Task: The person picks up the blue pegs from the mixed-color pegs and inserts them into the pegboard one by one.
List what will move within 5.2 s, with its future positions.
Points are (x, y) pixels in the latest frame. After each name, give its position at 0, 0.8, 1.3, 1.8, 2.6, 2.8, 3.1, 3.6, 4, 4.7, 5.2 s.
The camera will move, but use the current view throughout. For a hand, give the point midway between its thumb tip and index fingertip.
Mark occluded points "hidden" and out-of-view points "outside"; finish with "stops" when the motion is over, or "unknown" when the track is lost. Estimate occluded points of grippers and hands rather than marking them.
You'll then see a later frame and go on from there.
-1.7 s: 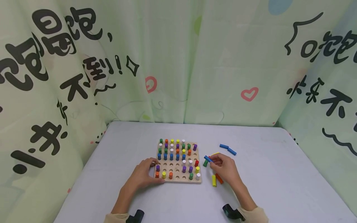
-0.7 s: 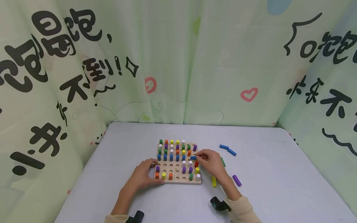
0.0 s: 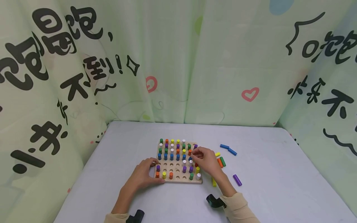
right hand: (196, 155) (204, 154) (213, 153) (223, 151) (233, 149) (235, 149) (237, 150) (237, 152) (237, 153) (237, 152) (234, 151)

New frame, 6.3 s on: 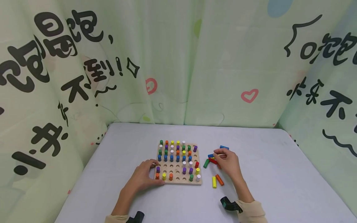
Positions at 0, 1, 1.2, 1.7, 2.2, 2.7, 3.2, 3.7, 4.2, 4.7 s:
blue wooden peg: (211, 155) (197, 160) stops
right hand: (218, 152) (203, 156) (202, 155) (204, 154) (216, 152) (225, 151) (230, 151) stops

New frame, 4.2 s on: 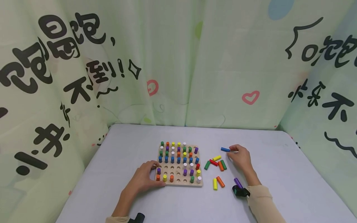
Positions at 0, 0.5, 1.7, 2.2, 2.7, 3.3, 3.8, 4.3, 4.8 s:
blue wooden peg: (225, 149) (225, 149) (225, 150) (223, 148) (215, 147) (203, 149) (192, 151) (179, 157) (171, 162)
right hand: (232, 150) (231, 150) (231, 151) (228, 149) (221, 149) (208, 150) (198, 152) (186, 157) (178, 160)

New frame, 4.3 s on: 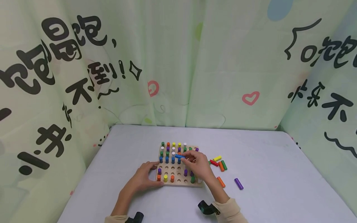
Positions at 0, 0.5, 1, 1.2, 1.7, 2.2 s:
blue wooden peg: (180, 157) (172, 162) (165, 164) (164, 164) (162, 165) hidden
right hand: (186, 157) (179, 160) (173, 161) (172, 161) (169, 161) unknown

